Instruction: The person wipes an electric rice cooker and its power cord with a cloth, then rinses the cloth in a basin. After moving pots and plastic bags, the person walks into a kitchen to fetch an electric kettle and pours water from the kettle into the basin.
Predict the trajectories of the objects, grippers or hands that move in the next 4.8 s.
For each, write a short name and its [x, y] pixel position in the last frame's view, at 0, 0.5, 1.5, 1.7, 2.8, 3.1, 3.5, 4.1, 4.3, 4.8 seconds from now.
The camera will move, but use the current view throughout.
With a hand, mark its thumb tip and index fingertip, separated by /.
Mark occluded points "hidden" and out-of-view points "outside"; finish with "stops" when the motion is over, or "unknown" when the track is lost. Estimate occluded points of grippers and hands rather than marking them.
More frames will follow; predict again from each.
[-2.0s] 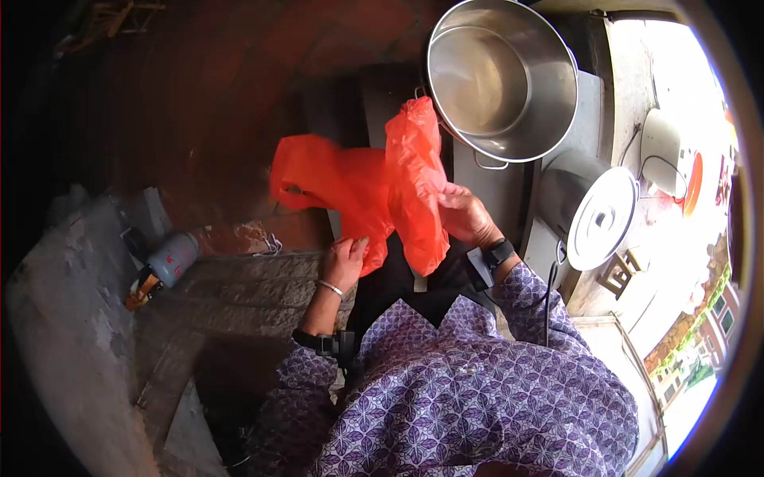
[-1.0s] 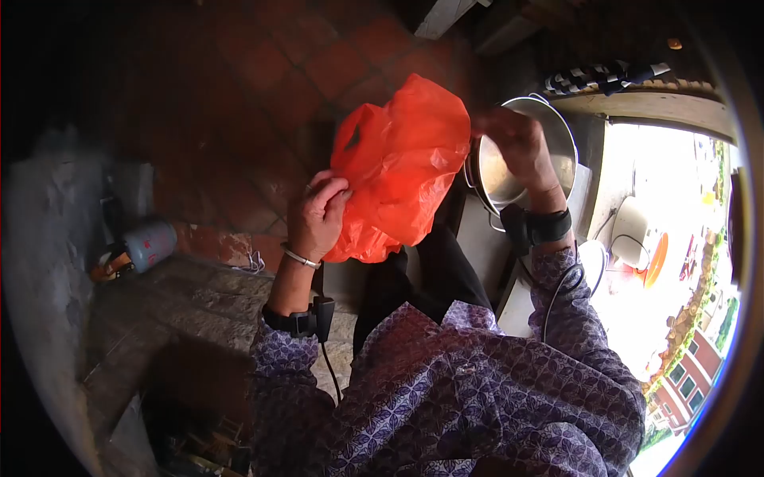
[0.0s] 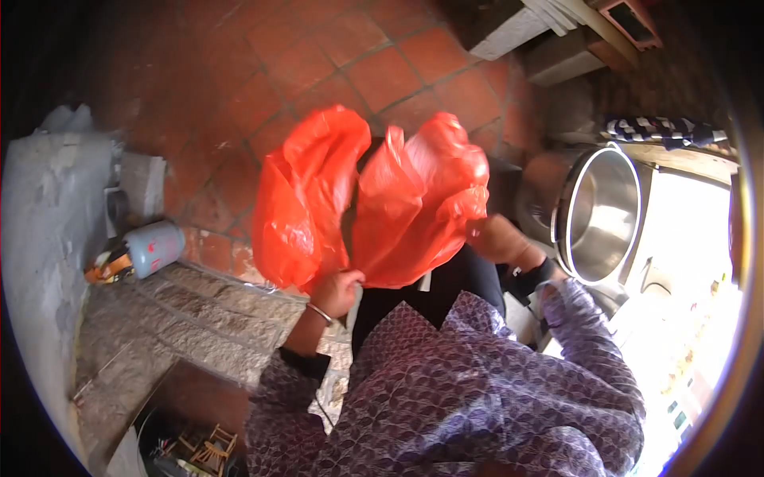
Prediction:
red plastic bag: [304, 197] [281, 241] [209, 229] [197, 165] [211, 208] [174, 254] hidden hidden hidden hidden
red plastic bag: [418, 203] [396, 169] [381, 172] [411, 134] [205, 151] [170, 214] hidden hidden hidden hidden
left hand: [355, 272]/[359, 270] [325, 306]/[326, 300] [147, 201]/[142, 187] [139, 146]/[135, 134] [178, 237]/[181, 237] [158, 279]/[163, 285] [157, 138]/[163, 142] [189, 33]/[190, 38] outside outside
right hand: [473, 234]/[473, 231] [416, 266]/[405, 259] [428, 149]/[423, 131] [426, 46]/[421, 35] [234, 109]/[230, 107] [264, 62]/[265, 63] [266, 31]/[268, 32] [383, 52]/[387, 54] [375, 71]/[376, 78] outside

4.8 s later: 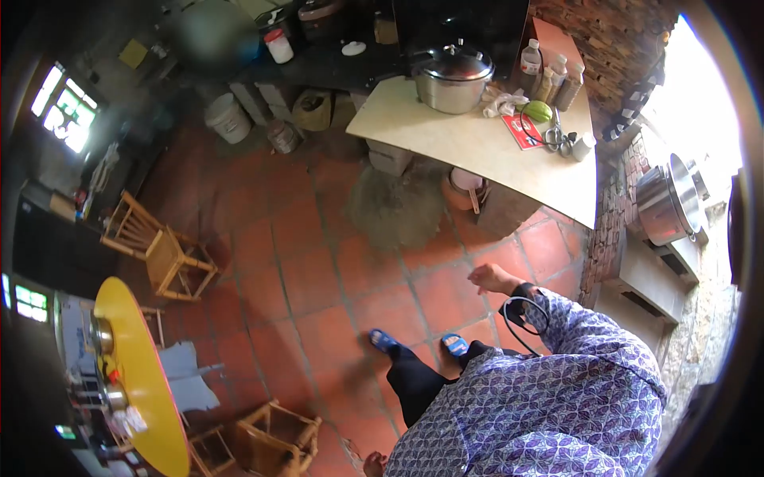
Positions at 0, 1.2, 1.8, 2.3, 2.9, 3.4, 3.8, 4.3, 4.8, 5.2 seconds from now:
black electric kettle: hidden [391, 1] [391, 1] [391, 1] [391, 1] [391, 1] outside outside outside outside
left hand: [379, 447]/[377, 445] [234, 250]/[236, 253] [220, 161]/[221, 164] [238, 140]/[240, 141] [244, 125]/[247, 126] [236, 124]/[236, 129] [239, 133]/[242, 138] [264, 119]/[266, 124] [277, 104]/[279, 109] [282, 100]/[283, 104]
right hand: [474, 279]/[470, 279] [323, 139]/[321, 142] [300, 111]/[300, 114] [327, 63]/[328, 65] [339, 49]/[343, 48] [350, 37]/[354, 35] outside outside outside outside

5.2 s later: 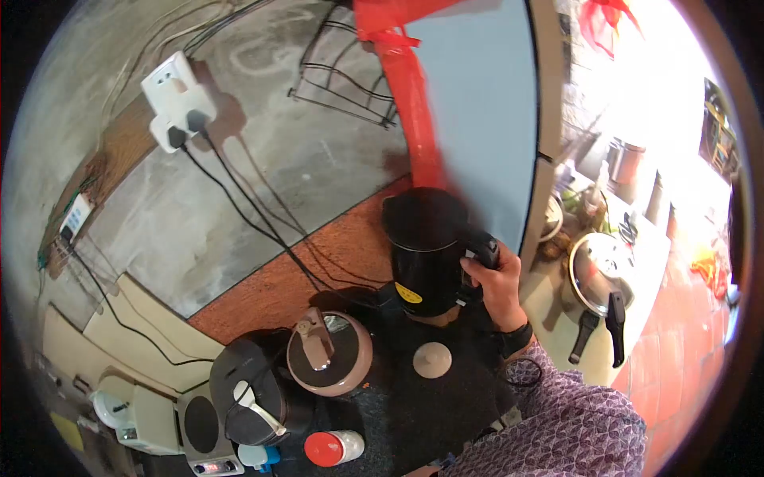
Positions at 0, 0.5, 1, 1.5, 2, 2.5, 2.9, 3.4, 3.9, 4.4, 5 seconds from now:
black electric kettle: [430, 250] [565, 344] [657, 419] hidden hidden hidden hidden [717, 186] [695, 140] [665, 103] [640, 71]
left hand: [378, 467]/[383, 467] outside outside outside [585, 437]/[580, 436] [658, 334]/[653, 336] [671, 290]/[666, 292] [662, 213]/[659, 215] [664, 181]/[661, 185] [661, 176]/[661, 179] [643, 128]/[643, 132]
right hand: [465, 257]/[472, 252] [616, 385]/[623, 360] unknown

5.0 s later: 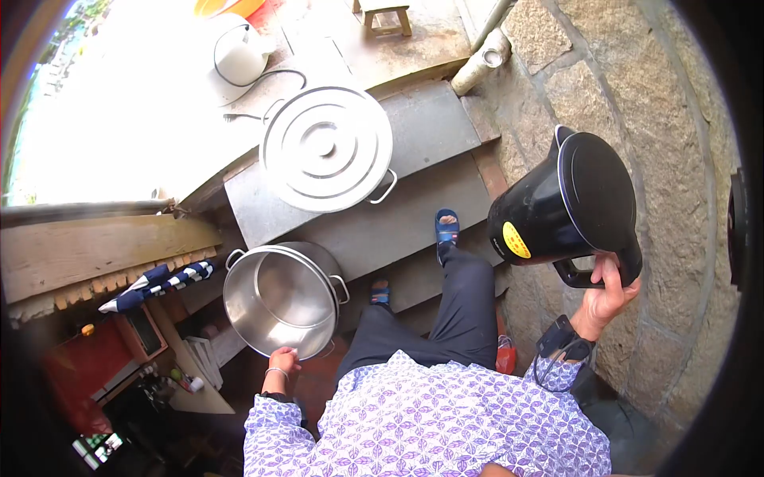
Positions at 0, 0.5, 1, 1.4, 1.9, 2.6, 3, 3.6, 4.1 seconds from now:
black electric kettle: [566, 203] outside outside hidden hidden hidden outside outside outside
left hand: [295, 347]/[295, 348] [355, 308]/[357, 309] [345, 234]/[350, 240] [276, 127]/[283, 136] [205, 29]/[210, 38] [190, 0]/[193, 5] [195, 35]/[197, 38] [182, 87]/[176, 93] [181, 95]/[179, 103]
right hand: [611, 257]/[615, 237] outside unknown

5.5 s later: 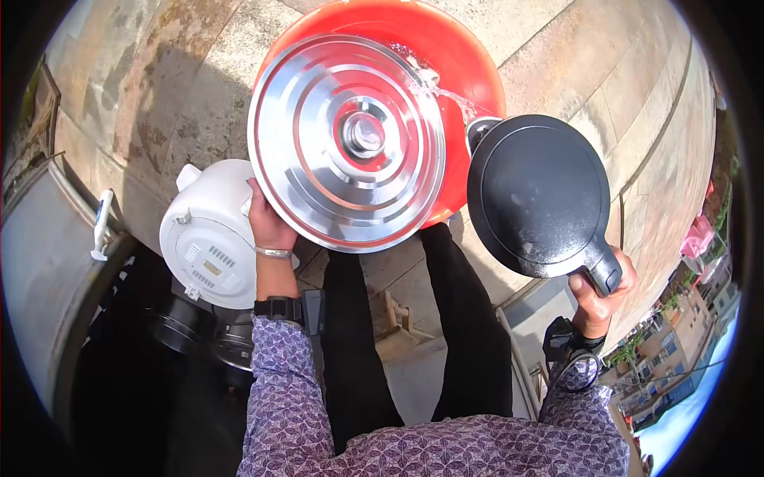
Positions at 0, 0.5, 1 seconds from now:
black electric kettle: [537, 197] [408, 292] [371, 263]
left hand: [258, 181]/[284, 168] [294, 299]/[293, 279] [293, 290]/[298, 276]
right hand: [573, 275]/[585, 262] [493, 330]/[505, 326] [446, 324]/[456, 322]

